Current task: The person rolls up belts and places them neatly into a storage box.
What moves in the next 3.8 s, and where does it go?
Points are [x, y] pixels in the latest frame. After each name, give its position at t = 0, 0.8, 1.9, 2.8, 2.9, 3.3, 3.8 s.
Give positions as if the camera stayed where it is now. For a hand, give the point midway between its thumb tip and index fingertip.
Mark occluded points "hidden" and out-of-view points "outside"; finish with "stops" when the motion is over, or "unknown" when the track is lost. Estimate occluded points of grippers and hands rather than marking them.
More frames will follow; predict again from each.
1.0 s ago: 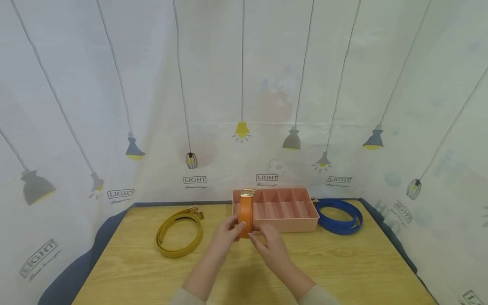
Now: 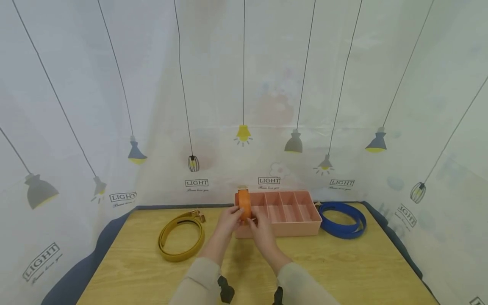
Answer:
left hand: [243, 205] [243, 199] [241, 212] [237, 215] stops
right hand: [247, 212] [248, 206] [248, 218] [258, 224] stops

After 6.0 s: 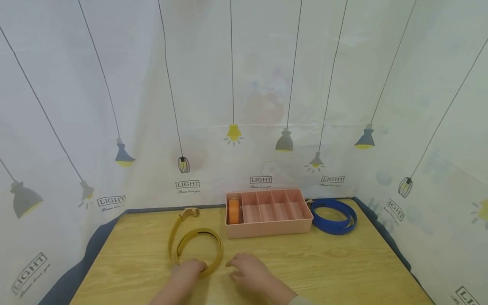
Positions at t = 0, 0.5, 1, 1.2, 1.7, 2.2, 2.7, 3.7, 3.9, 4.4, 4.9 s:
yellow belt: [196, 246] [212, 258] [217, 262] [216, 267] [216, 269] [216, 269] [216, 268] [228, 249] [232, 249] [239, 247] [246, 251]
right hand: [230, 265] [236, 259] [243, 262] [244, 262] [243, 266] [238, 255] [235, 249] [246, 231] [246, 231] [248, 247] [251, 256]

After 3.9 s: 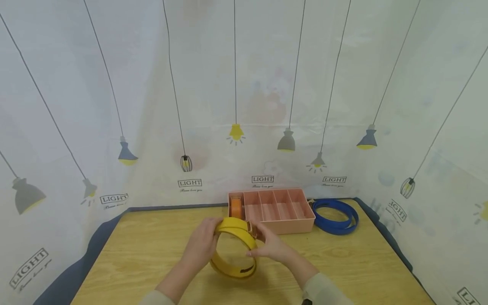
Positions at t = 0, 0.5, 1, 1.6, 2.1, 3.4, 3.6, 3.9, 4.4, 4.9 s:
yellow belt: [234, 247] [241, 246] [247, 250] [247, 257] [247, 259] [240, 259] [240, 259] [240, 260] [247, 260] [254, 269]
left hand: [223, 221] [225, 237] [228, 250] [227, 255] [227, 251] [210, 251] stops
right hand: [248, 230] [250, 246] [252, 255] [254, 268] [257, 258] [282, 263] [274, 261] [273, 264] unknown

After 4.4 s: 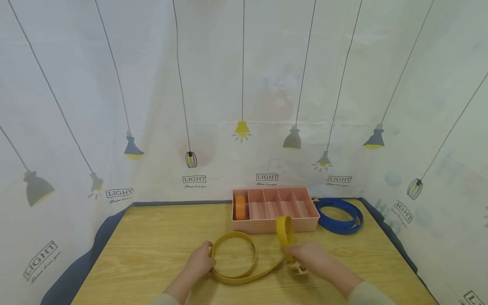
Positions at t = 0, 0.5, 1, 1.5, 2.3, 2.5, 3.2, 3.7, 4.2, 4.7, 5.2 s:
yellow belt: [250, 257] [257, 267] [264, 263] [265, 265] [273, 262] [272, 262] [283, 259] [286, 255] [287, 251] stops
left hand: [215, 247] [216, 249] [221, 257] [228, 265] [234, 269] [238, 270] [243, 265] [239, 259] [236, 251] stops

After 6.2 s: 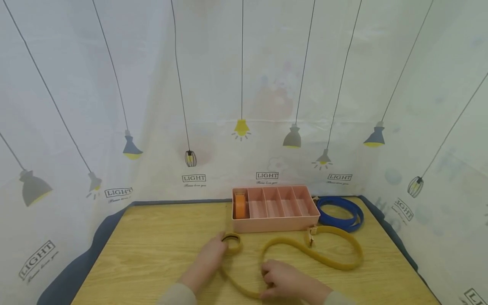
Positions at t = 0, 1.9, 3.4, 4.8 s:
yellow belt: [286, 247] [299, 243] [308, 241] [309, 241]
right hand: [267, 285] [248, 268] [240, 253] [239, 256]

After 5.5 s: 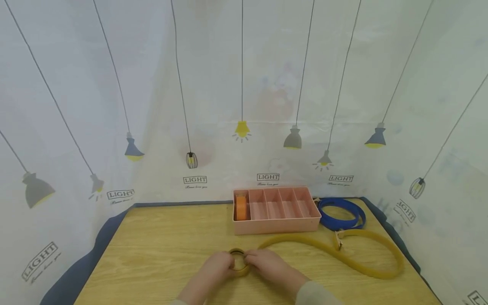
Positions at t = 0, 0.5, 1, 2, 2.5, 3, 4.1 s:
yellow belt: [313, 246] [311, 245] [311, 248] [311, 249] [312, 253] [309, 255] [309, 262]

